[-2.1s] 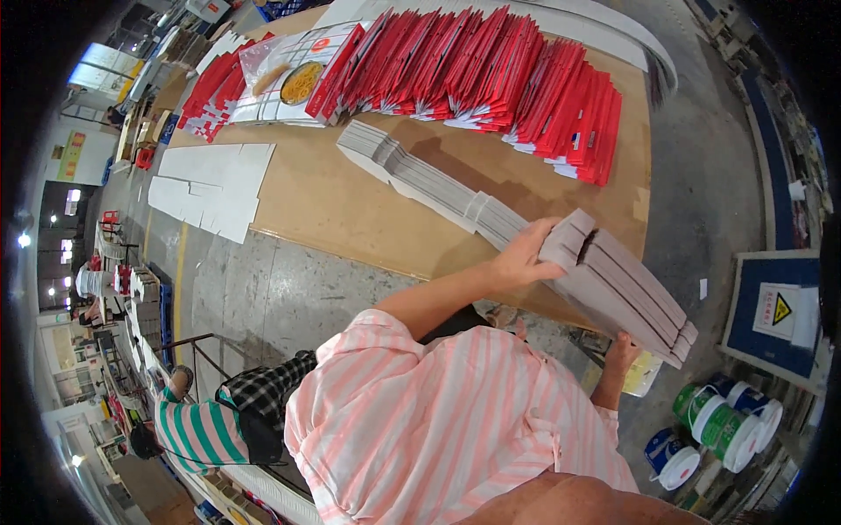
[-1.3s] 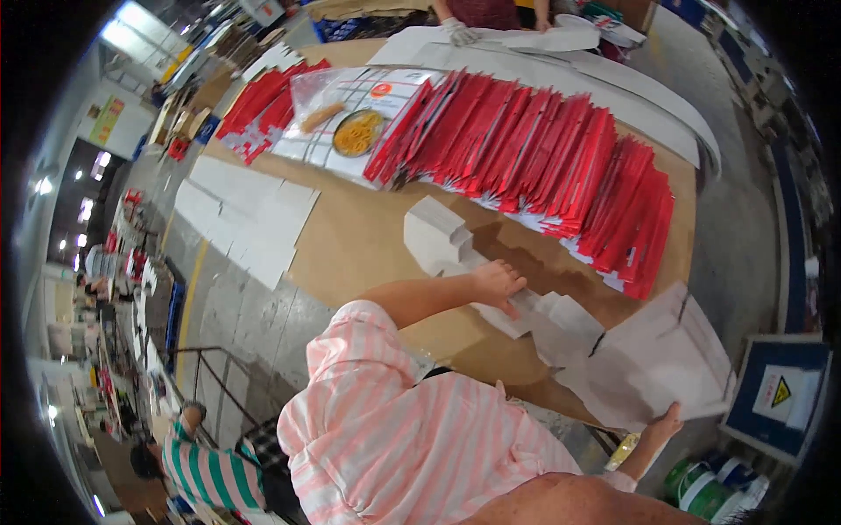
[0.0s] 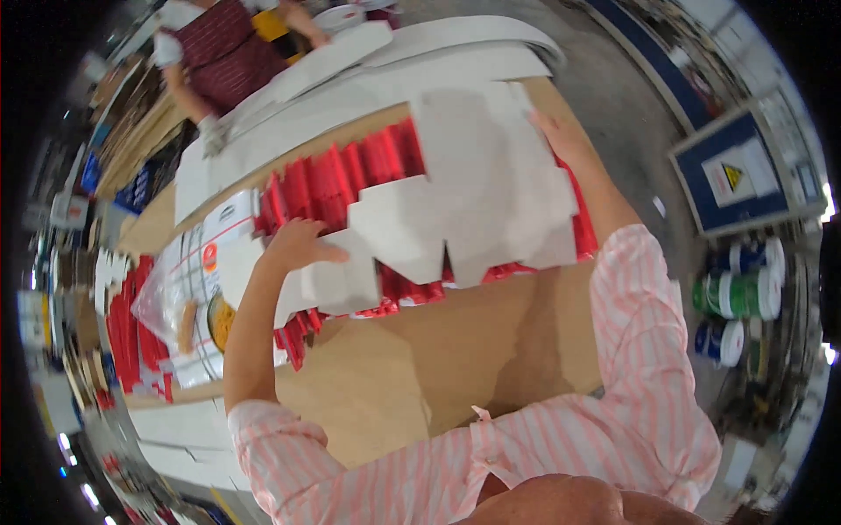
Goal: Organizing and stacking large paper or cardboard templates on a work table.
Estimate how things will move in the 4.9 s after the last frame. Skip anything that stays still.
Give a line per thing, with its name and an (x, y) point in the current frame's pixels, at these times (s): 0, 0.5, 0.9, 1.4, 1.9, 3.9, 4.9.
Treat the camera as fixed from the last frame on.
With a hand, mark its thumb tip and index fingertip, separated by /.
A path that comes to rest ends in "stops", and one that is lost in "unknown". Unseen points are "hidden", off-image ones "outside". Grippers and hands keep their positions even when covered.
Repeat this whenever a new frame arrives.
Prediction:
stack of grey die-cut cardboard templates: (418, 220) (420, 208) (419, 209) (415, 206) (422, 199) (402, 190) (402, 190)
stack of grey die-cut cardboard templates: hidden hidden hidden hidden hidden (529, 426) (518, 396)
left hand: (342, 261)/(320, 228) (359, 234)/(344, 217) (360, 234)/(345, 218) (361, 232)/(344, 218) (346, 229)/(324, 213) (503, 353)/(488, 346) (572, 411)/(554, 389)
right hand: (537, 122)/(552, 123) (572, 200)/(574, 199) (579, 193)/(579, 191) (576, 194)/(579, 187) (582, 165)/(573, 165) (629, 421)/(630, 394) (642, 364)/(654, 341)

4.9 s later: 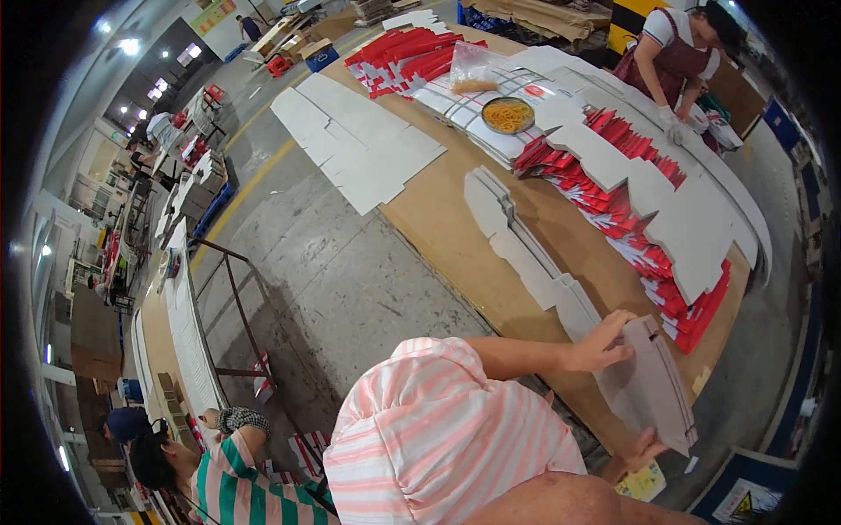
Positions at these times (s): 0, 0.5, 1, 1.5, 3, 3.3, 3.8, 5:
stack of grey die-cut cardboard templates: (591, 325) (585, 321) (582, 315) (580, 307) (347, 224) (346, 201) (352, 175) (360, 170)
left hand: (627, 350)/(636, 319) (566, 303)/(582, 253) (547, 289)/(546, 270) (544, 294)/(538, 275) (308, 229)/(302, 232) (314, 195)/(311, 196) (329, 153)/(329, 153) (349, 165)/(351, 163)
right hand: (651, 426)/(669, 423) (648, 416)/(648, 411) (649, 399)/(650, 393) (640, 378)/(638, 373) (450, 190)/(458, 202) (446, 188)/(450, 200) (444, 192)/(449, 204) (352, 130)/(363, 124)

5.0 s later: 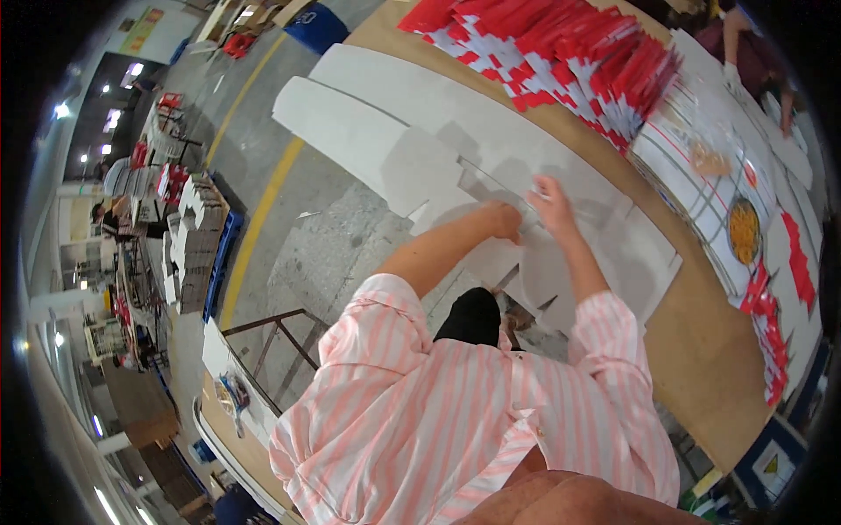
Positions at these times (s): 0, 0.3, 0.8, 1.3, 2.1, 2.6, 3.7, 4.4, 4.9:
stack of grey die-cut cardboard templates: (539, 256) (523, 231) (508, 233) (524, 261) (544, 279) (556, 278) (574, 296) (551, 278) (552, 280)
left hand: (518, 246)/(508, 232) (521, 250)/(532, 232) (398, 180)/(407, 174) (410, 185)/(415, 182) (429, 195)/(433, 181) (482, 213)/(476, 195) (516, 238)/(513, 218) (442, 219)/(452, 204) (452, 222)/(452, 219)
right hand: (528, 195)/(536, 177) (442, 175)/(446, 169) (455, 169)/(456, 162) (587, 266)/(611, 258) unknown

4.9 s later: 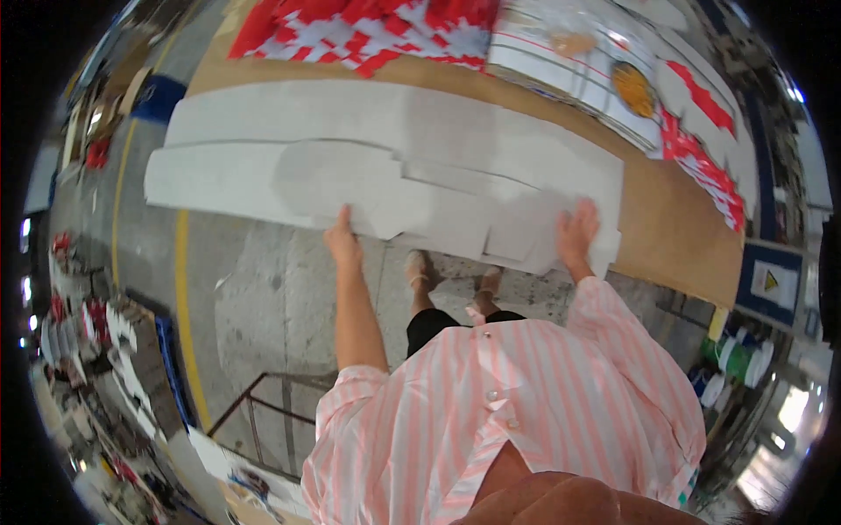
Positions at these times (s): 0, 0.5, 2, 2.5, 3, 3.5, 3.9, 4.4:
stack of grey die-cut cardboard templates: (473, 214) (537, 230) (519, 224) (487, 223) (569, 232) (496, 218) (494, 222) (498, 225)
left hand: (350, 204)/(349, 202) (551, 257)/(566, 232) (485, 231)/(474, 199) (376, 205)/(367, 199) (557, 251)/(567, 226) (371, 198)/(368, 193) (372, 207)/(367, 201) (363, 208)/(362, 207)
right hand: (562, 217)/(584, 201) (565, 254)/(578, 237) (571, 232)/(585, 214) (570, 230)/(591, 211) unknown

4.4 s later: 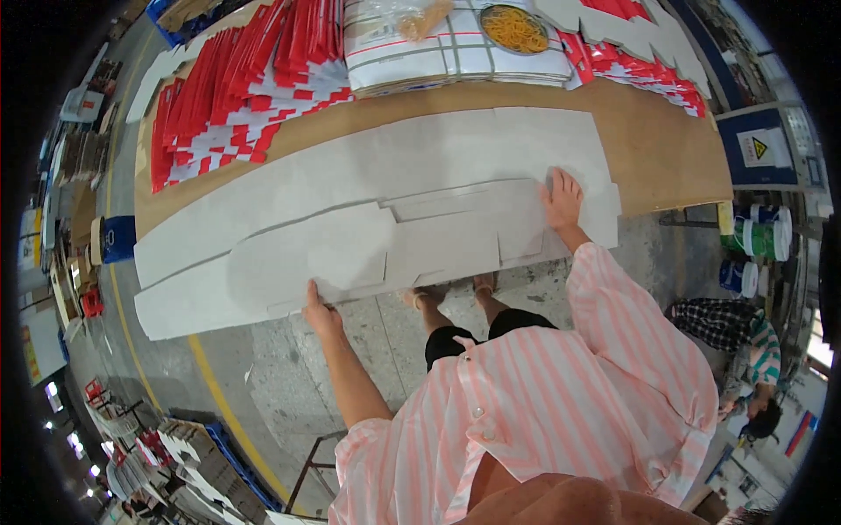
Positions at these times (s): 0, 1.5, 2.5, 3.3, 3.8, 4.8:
left hand: (314, 281)/(315, 278) (329, 286)/(327, 285) (325, 284)/(332, 290) (325, 282)/(332, 285) (322, 281)/(328, 279) (328, 278)/(320, 275)
right hand: (545, 187)/(559, 166) (530, 201)/(545, 176) (538, 197)/(551, 173) (546, 198)/(558, 173) (546, 197)/(560, 173) unknown

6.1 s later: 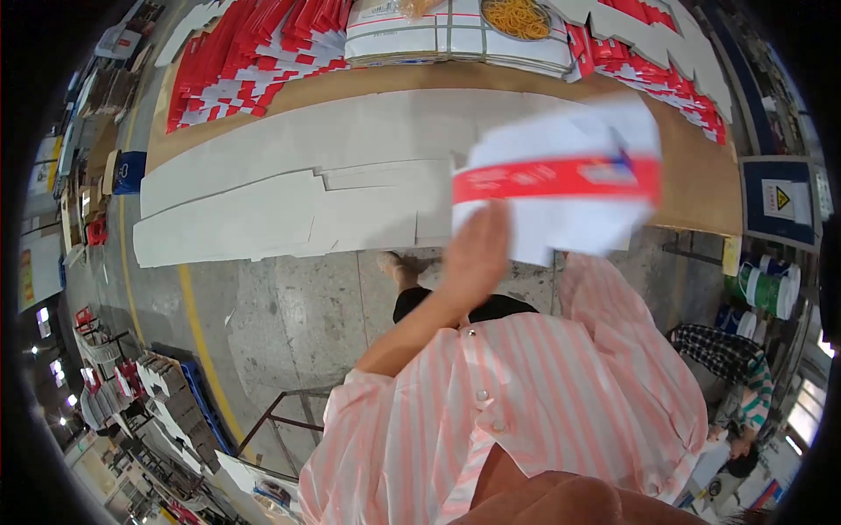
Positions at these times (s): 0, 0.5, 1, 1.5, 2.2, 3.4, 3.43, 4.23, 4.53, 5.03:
stack of grey die-cut cardboard templates: (526, 197) (457, 208) (462, 211) (462, 213) (466, 212) (468, 203) (467, 203) (484, 204) (491, 209) (490, 211)
left hand: (485, 241)/(485, 211) (367, 226)/(369, 217) (369, 229)/(366, 227) (368, 228)/(361, 224) (372, 226)/(359, 222) (348, 230)/(359, 220) (347, 231)/(359, 219) (353, 232)/(375, 222) (393, 220)/(387, 218) (375, 217)/(381, 224)

